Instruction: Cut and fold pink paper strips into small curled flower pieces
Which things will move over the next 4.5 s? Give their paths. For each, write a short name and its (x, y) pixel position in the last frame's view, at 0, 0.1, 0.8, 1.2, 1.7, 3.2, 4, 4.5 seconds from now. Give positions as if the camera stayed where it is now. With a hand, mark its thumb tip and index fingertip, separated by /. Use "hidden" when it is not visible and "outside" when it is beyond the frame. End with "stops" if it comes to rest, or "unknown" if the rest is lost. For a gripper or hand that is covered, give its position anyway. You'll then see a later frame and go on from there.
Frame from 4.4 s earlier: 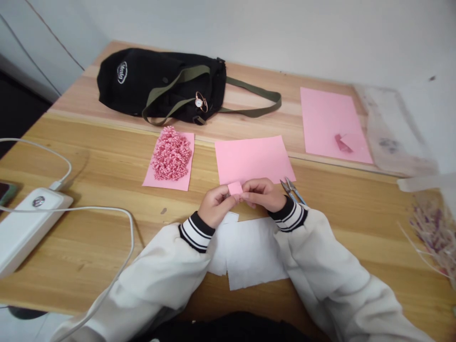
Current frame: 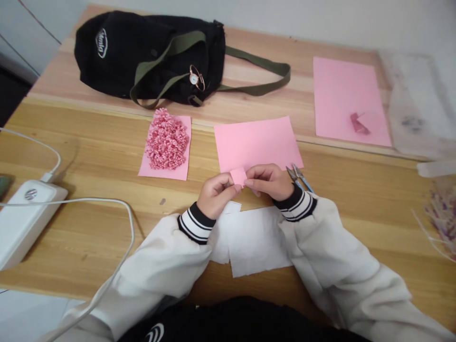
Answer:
small pink paper strip: (239, 177) (239, 177) (239, 176) (239, 176) (236, 181) (244, 162) stops
left hand: (242, 186)/(237, 193) (243, 185)/(236, 193) (243, 184)/(237, 192) (245, 186)/(240, 189) (242, 188)/(232, 198) (242, 171)/(239, 174) stops
right hand: (243, 183)/(249, 187) (243, 183)/(248, 187) (243, 183)/(249, 186) (245, 181)/(249, 186) (242, 162)/(243, 172) (250, 170)/(247, 173) (246, 172)/(250, 177) (245, 171)/(250, 177)

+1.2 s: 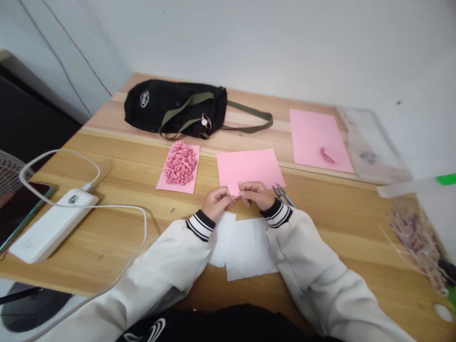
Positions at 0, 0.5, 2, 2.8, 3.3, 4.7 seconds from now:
small pink paper strip: (234, 190) (231, 194) (238, 180) stops
left hand: (238, 197)/(234, 200) (236, 199)/(228, 206) (236, 186)/(234, 189) (237, 188)/(233, 191) stops
right hand: (238, 193)/(242, 198) (236, 179)/(237, 188) (241, 185)/(240, 188) (239, 187)/(242, 191) stops

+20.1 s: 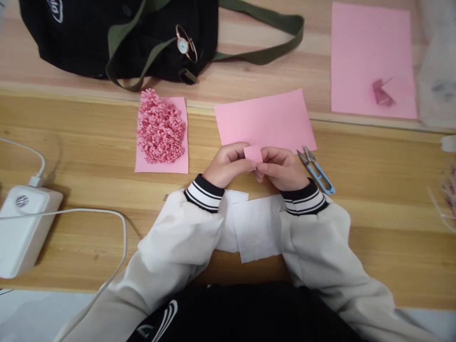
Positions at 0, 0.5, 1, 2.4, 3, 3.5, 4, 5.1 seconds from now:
left hand: (264, 163)/(256, 166) (263, 163)/(256, 166) (261, 163)/(257, 164) (266, 161)/(250, 167) (257, 157)/(250, 164) (255, 159)/(246, 167) (255, 160)/(244, 169) (256, 163)/(254, 168)
right hand: (256, 166)/(258, 168) (256, 167)/(258, 168) (255, 167)/(258, 168) (261, 159)/(266, 164) (264, 158)/(261, 163) (258, 165)/(260, 167) (257, 169)/(261, 169) (256, 165)/(261, 166)

